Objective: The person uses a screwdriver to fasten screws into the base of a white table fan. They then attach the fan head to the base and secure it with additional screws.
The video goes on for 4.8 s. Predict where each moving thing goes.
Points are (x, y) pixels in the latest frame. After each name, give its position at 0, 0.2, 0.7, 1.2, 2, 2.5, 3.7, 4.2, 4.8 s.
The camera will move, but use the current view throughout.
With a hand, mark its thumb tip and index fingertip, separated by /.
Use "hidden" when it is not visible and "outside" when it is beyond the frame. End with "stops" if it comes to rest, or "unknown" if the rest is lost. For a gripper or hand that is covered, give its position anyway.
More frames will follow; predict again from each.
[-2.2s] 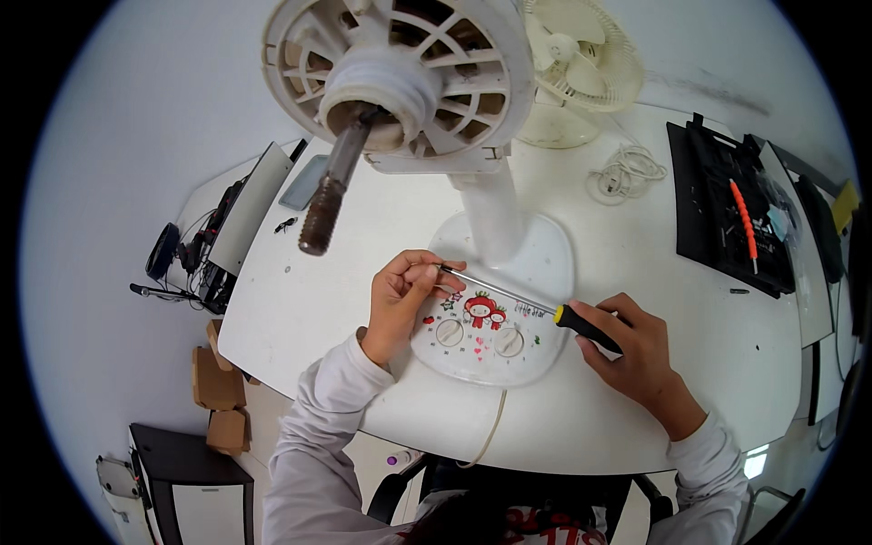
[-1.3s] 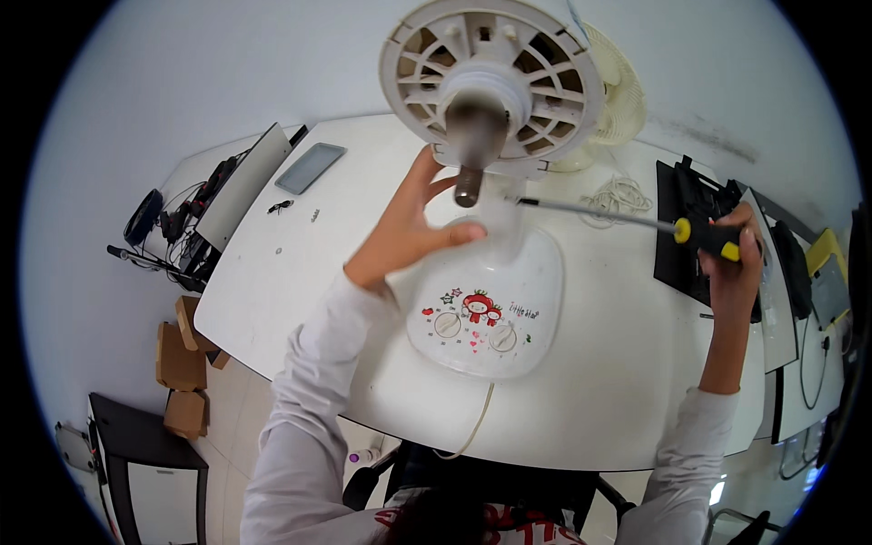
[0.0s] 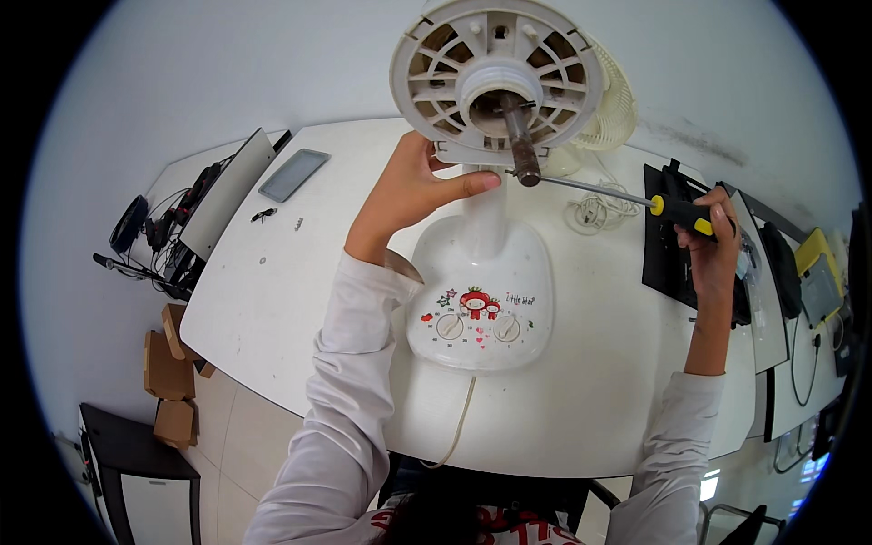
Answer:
right hand: (717, 201)/(700, 203) (714, 201)/(697, 203) (715, 202)/(697, 205) (714, 199)/(695, 201) (695, 224)/(691, 202) (699, 218)/(700, 176) (739, 203)/(718, 207) (723, 202)/(698, 186) (720, 202)/(704, 177)

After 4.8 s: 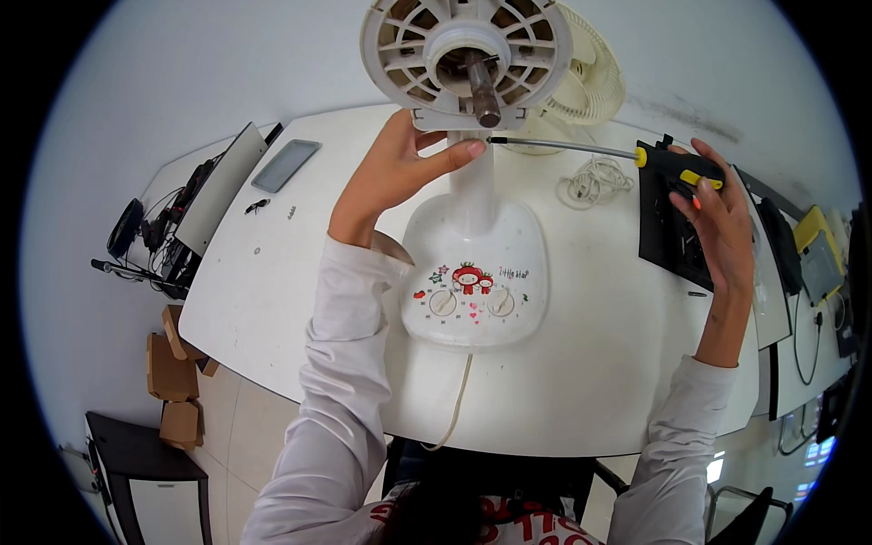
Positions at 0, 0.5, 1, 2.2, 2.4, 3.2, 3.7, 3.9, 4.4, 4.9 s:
black and yellow screwdriver: (640, 157) (638, 164) (645, 156) (638, 170) stops
right hand: (711, 163)/(694, 141) (703, 188)/(687, 163) (712, 189)/(710, 144) (721, 169)/(696, 158) (707, 175)/(691, 164) (708, 183)/(686, 166) (702, 178)/(685, 168) (715, 178)/(687, 164) (713, 180)/(692, 165) (706, 183)/(685, 174)

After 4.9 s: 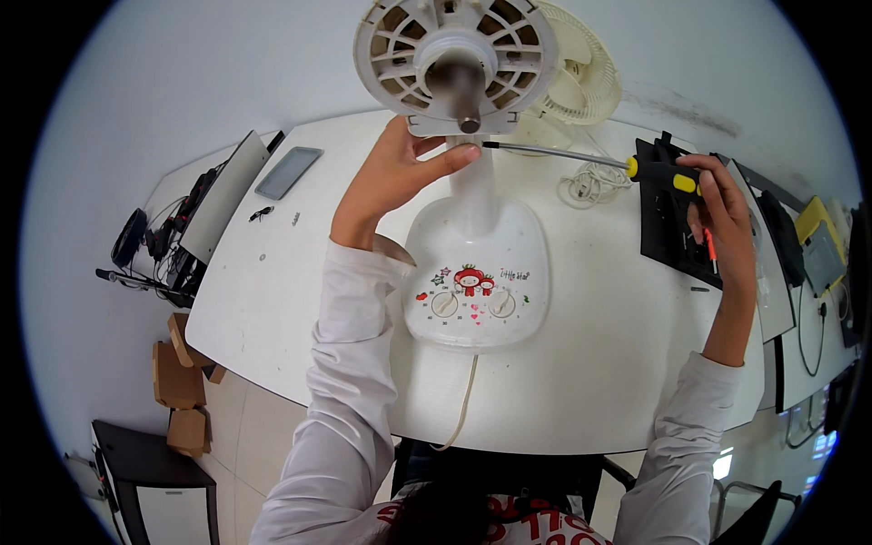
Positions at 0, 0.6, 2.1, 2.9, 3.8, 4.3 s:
right hand: (703, 173)/(683, 166) (710, 168)/(688, 150) (700, 171)/(683, 151) (691, 168)/(674, 156) (700, 162)/(673, 159) (696, 176)/(692, 145)

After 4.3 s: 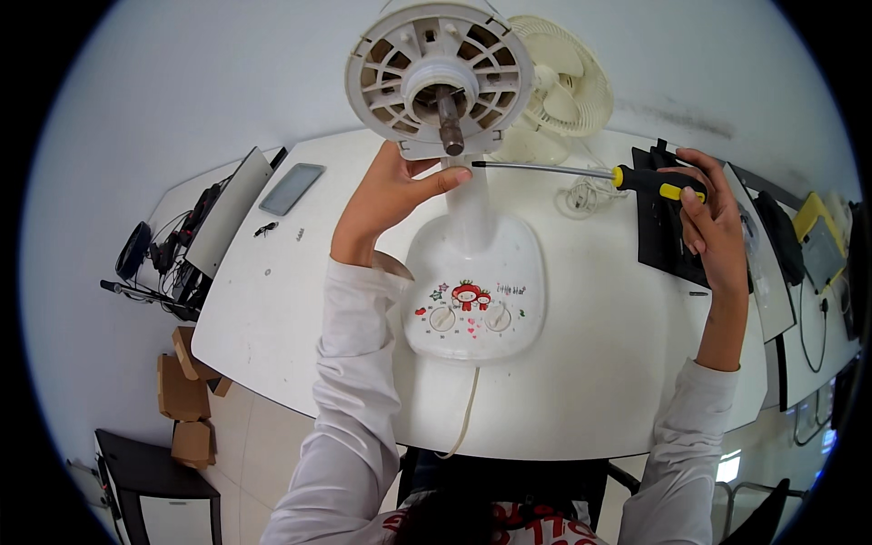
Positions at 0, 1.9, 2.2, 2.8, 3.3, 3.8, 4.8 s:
black and yellow screwdriver: (617, 176) (728, 225) (727, 239) (799, 351) (841, 333) (821, 319) (789, 300)
small metal screw: (298, 237) (298, 237) hidden hidden hidden (323, 180) (600, 250)
left hand: (469, 176)/(447, 124) (302, 239)/(294, 235) (306, 235)/(303, 236) (294, 236)/(291, 238) (301, 231)/(298, 233) (311, 178)/(302, 167) (584, 267)/(588, 233)
right hand: (685, 186)/(681, 155) (782, 168)/(768, 146) (786, 178)/(770, 154) unknown

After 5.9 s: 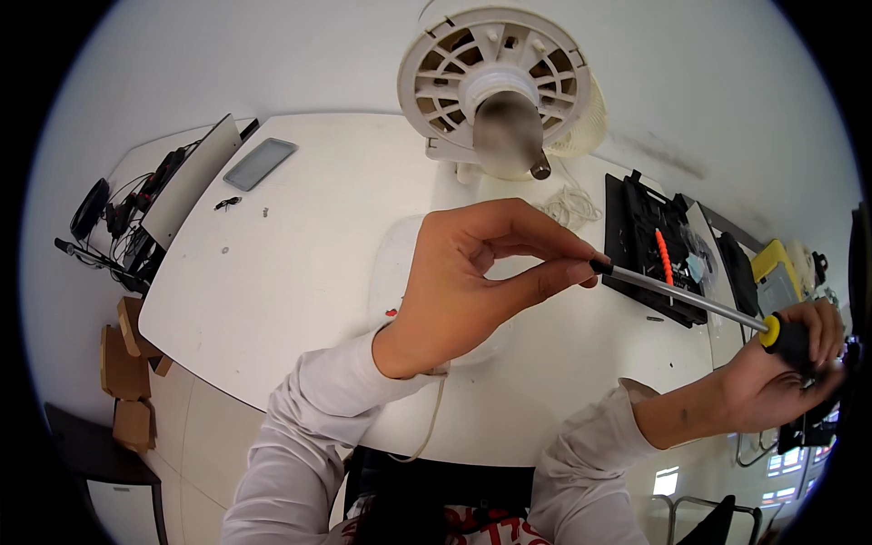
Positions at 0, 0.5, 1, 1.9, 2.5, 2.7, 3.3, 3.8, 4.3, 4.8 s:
black and yellow screwdriver: (770, 330) (784, 351) (763, 345) (783, 307) (724, 320) (716, 310) (678, 313) (702, 327) (706, 320) (697, 324)
small metal screw: (593, 264) (588, 252) (555, 305) (607, 174) (554, 141) (553, 122) (519, 138) (542, 158) (561, 176) (552, 181)
left hand: (570, 274)/(571, 254) (554, 268)/(545, 202) (479, 167)/(483, 81) (479, 168)/(477, 69) (472, 161)/(468, 57) (485, 160)/(489, 32) (470, 164)/(468, 64) (481, 166)/(517, 61) (483, 130)/(524, 59) (492, 126)/(523, 54)
right hand: (836, 374)/(830, 353) (829, 408)/(837, 349) (827, 378)/(827, 318) (819, 392)/(833, 334) (744, 463)/(791, 378) (727, 474)/(775, 389) (693, 456)/(747, 389) (735, 438)/(759, 370) (757, 404)/(757, 347) (751, 404)/(748, 347)

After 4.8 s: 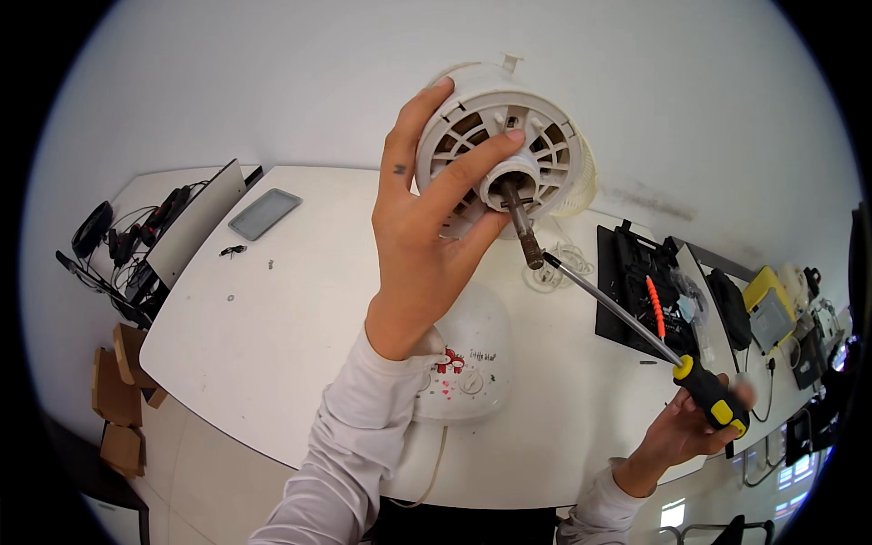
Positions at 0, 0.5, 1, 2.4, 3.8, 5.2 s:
black and yellow screwdriver: (683, 367) (683, 373) (679, 373) (676, 385) (637, 363) (627, 360)
small metal screw: (545, 245) (536, 251) (528, 257) (534, 236) hidden hidden
left hand: (491, 203)/(521, 142) (492, 202)/(520, 137) (503, 193)/(500, 118) (499, 201)/(517, 141) (488, 184)/(530, 131) (485, 186)/(524, 132)
right hand: (738, 431)/(734, 380) (740, 433)/(736, 382) (736, 435)/(734, 383) (722, 465)/(729, 406) (641, 490)/(703, 426) (632, 532)/(736, 483)

